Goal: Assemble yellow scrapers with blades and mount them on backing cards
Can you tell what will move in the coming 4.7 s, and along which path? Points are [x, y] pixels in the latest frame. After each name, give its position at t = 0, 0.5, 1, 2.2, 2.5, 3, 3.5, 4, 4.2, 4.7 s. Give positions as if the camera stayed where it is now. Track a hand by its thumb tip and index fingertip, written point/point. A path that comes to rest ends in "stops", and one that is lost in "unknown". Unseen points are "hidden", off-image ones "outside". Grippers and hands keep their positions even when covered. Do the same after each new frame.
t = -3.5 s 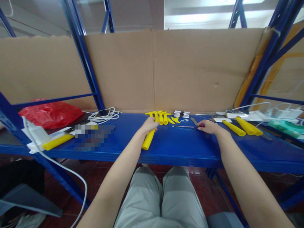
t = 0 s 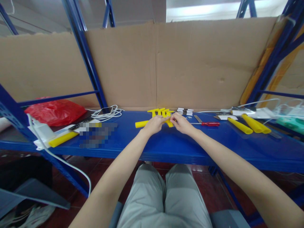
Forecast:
left hand: [163, 122]/[170, 118] [162, 122]/[169, 119] [162, 122]/[169, 119] [163, 125]/[170, 123] [164, 125]/[170, 125] [164, 126]/[169, 129] [163, 125]/[171, 125] [164, 123]/[171, 121] [166, 123]/[173, 120] [167, 123]/[174, 121]
right hand: [172, 120]/[172, 122] [171, 121]/[171, 123] [176, 121]/[169, 124] [174, 124]/[169, 127] [170, 125]/[170, 127] [170, 128]/[170, 129] [175, 124]/[169, 126] [173, 121]/[176, 118] [172, 121]/[174, 116] [174, 120]/[174, 114]

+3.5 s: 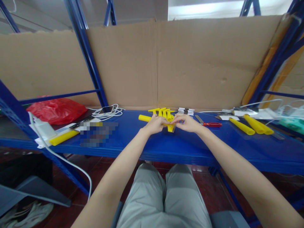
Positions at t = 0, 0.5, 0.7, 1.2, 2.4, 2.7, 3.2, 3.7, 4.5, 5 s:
yellow scraper: [156, 122] [157, 122] [158, 123] [160, 123] [161, 127] [161, 129] [162, 130] stops
left hand: [163, 125]/[172, 124] [165, 123]/[172, 120] [167, 123]/[174, 119] [167, 123]/[175, 121] [168, 121]/[168, 110] [168, 124]/[169, 114] [170, 127]/[172, 117] [171, 129]/[174, 119] [172, 128]/[174, 121] [173, 128]/[173, 123]
right hand: [176, 123]/[170, 126] [174, 120]/[177, 117] [173, 120]/[175, 115] [175, 120]/[175, 113] [195, 117]/[192, 116] [194, 119]/[189, 117] [193, 118]/[189, 118] [193, 120]/[191, 119] [177, 118]/[179, 117] [172, 119]/[174, 120]

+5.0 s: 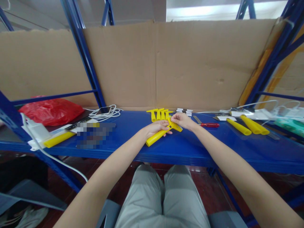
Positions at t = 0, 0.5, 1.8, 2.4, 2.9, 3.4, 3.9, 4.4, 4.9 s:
red-handled screwdriver: [199, 125] [199, 125] [199, 125] [197, 124] [199, 125] [202, 117] [196, 118] stops
left hand: [171, 129]/[171, 124] [171, 129]/[171, 123] [169, 125]/[168, 117] [166, 122]/[165, 113] [166, 122]/[164, 114] [167, 124]/[164, 117] [167, 127]/[167, 118] stops
right hand: [170, 120]/[172, 121] [171, 120]/[172, 121] [171, 113]/[172, 114] [202, 123]/[204, 126] [201, 126]/[204, 127] [203, 118]/[205, 118] [198, 119]/[199, 118] stops

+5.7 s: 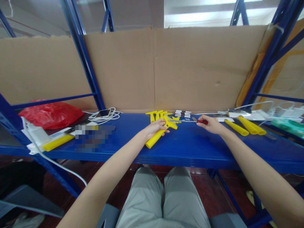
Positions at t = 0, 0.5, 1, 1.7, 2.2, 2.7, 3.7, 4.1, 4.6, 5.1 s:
yellow scraper: [159, 133] [159, 133] [159, 133] [159, 134] [155, 134] [155, 133] [155, 134] [155, 134] [154, 137] [152, 137]
red-handled screwdriver: [192, 122] [194, 122] [194, 121] [193, 121] [191, 121] [194, 120] [191, 123] [189, 122] [188, 126] [185, 126]
left hand: [166, 129]/[167, 120] [167, 128]/[167, 120] [167, 129]/[167, 121] [166, 129]/[166, 121] [163, 128]/[165, 120] [163, 127]/[164, 121] [163, 128]/[164, 120] [162, 128]/[163, 120] [161, 130]/[163, 121] [158, 129]/[160, 121]
right hand: [196, 123]/[198, 123] [197, 123]/[201, 124] [197, 122]/[199, 122] [197, 122]/[198, 122] [196, 122]/[195, 124] [197, 121]/[198, 124] [195, 124]/[197, 127] [195, 123]/[195, 126] [192, 129]/[197, 129] [191, 130]/[193, 131]

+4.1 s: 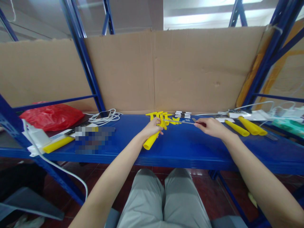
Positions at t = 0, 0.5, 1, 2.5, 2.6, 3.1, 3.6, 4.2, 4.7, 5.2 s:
right hand: [195, 124]/[195, 126] [192, 130]/[197, 129] [191, 131]/[193, 132] [192, 129]/[192, 127] [193, 129]/[193, 127] [193, 129]/[193, 128] [193, 129]/[193, 127] stops

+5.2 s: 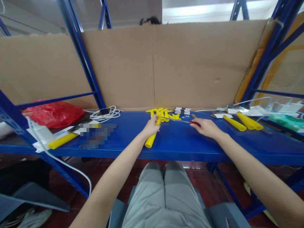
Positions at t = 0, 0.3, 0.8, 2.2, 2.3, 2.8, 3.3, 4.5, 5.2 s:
red-handled screwdriver: [185, 122] [185, 122] [185, 122] [185, 122] [185, 122] [185, 122] [185, 122] [191, 126] [196, 123]
right hand: [191, 124]/[190, 123] [192, 124]/[192, 122] [192, 125]/[192, 122] [191, 125]/[191, 123] [191, 125]/[191, 123] [191, 125]/[191, 123] [192, 125]/[191, 124] [197, 127]/[197, 127] [204, 123]/[202, 124]

